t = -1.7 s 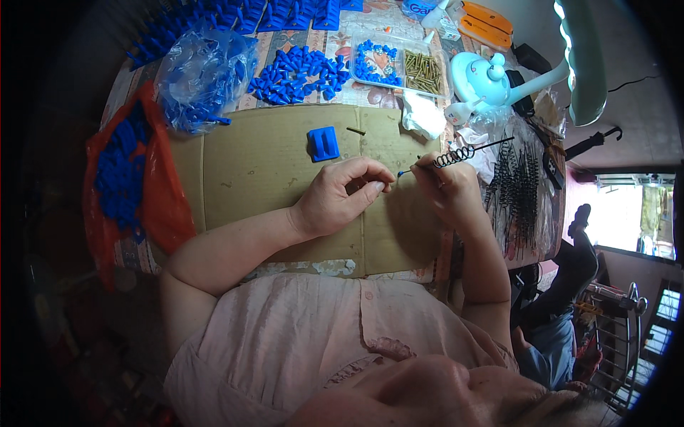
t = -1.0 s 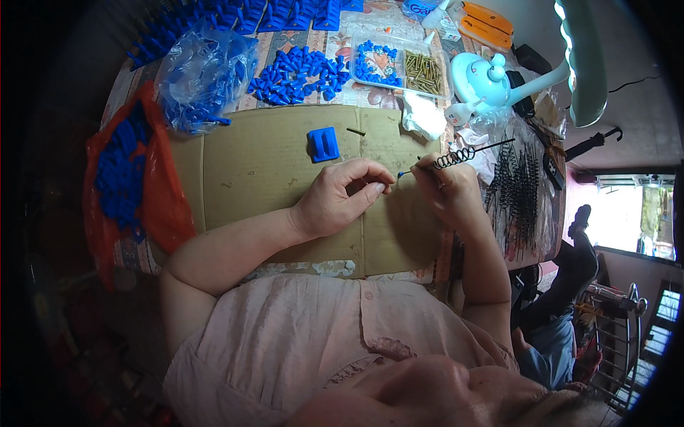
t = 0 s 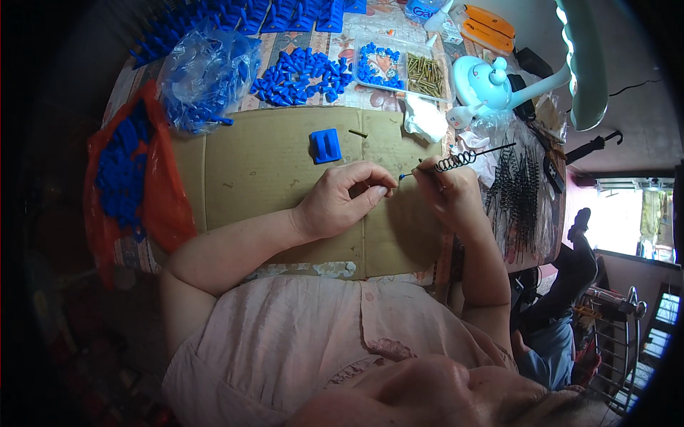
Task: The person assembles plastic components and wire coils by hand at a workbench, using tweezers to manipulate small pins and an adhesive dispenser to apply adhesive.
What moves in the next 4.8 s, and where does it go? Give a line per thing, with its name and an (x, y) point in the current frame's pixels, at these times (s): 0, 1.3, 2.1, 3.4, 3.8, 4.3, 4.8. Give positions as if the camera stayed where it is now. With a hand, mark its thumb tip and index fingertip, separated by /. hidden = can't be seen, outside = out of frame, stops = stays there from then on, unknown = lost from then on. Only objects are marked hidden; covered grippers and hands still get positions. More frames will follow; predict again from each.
black wire coil on a thin blue-tipped rod: (456, 161) (458, 161) (459, 161) (432, 150) (430, 148) (421, 145) (420, 143)
small blue plastic sleeve: hidden hidden hidden hidden (412, 86) (477, 102) (482, 108)
left hand: (379, 191)/(390, 187) (379, 193)/(391, 189) (379, 194)/(392, 190) (329, 85)/(327, 79) (398, 86)/(404, 78) (474, 96)/(477, 90) (474, 104)/(486, 98)
right hand: (419, 178)/(422, 174) (420, 177)/(423, 173) (420, 177)/(423, 173) (413, 170)/(416, 165) (412, 170)/(415, 161) (408, 167)/(412, 164) (407, 168)/(413, 165)

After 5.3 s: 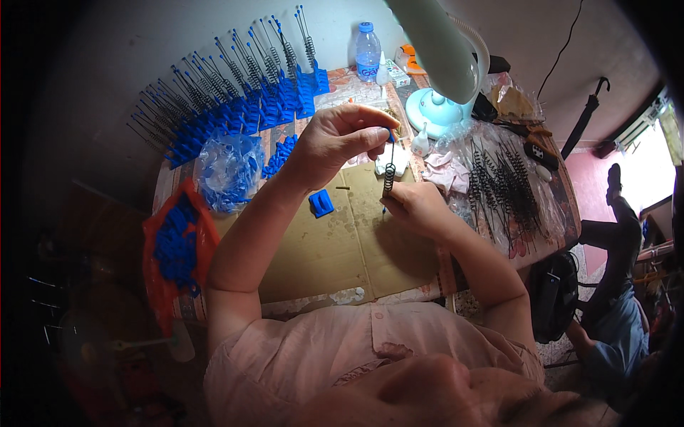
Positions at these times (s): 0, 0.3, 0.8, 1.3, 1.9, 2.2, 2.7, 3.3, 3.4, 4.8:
black wire coil on a thin blue-tipped rod: (389, 179) (389, 180) (388, 181) (386, 187) (390, 192) (390, 191) (392, 192) (388, 195) stops
small blue plastic sleeve: (390, 136) (388, 138) (389, 149) (387, 162) (390, 166) (386, 162) (388, 167) stops
left hand: (380, 137)/(393, 127) (386, 140)/(399, 127) (385, 157)/(401, 126) (387, 173)/(389, 163) (392, 177)/(387, 169) (390, 173)/(387, 164) (392, 177)/(387, 169) (386, 178)/(386, 170) (385, 177)/(384, 169) (390, 181)/(384, 171)

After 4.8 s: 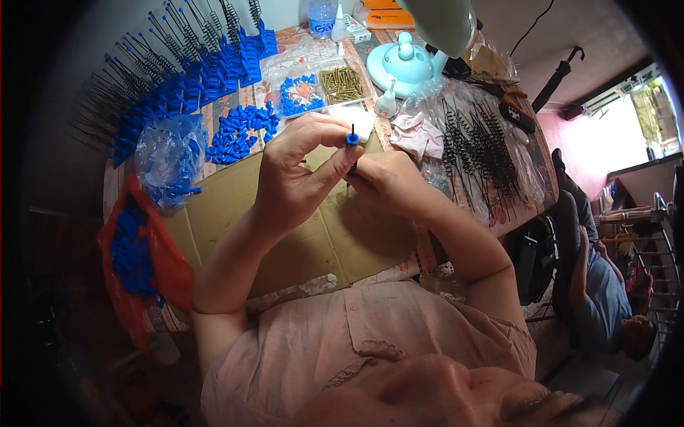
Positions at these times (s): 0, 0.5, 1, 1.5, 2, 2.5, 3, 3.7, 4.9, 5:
black wire coil on a thin blue-tipped rod: (353, 168) (349, 166) (354, 166) (353, 167) (356, 167) (357, 164) (368, 156) (386, 121) (392, 118) (391, 117)

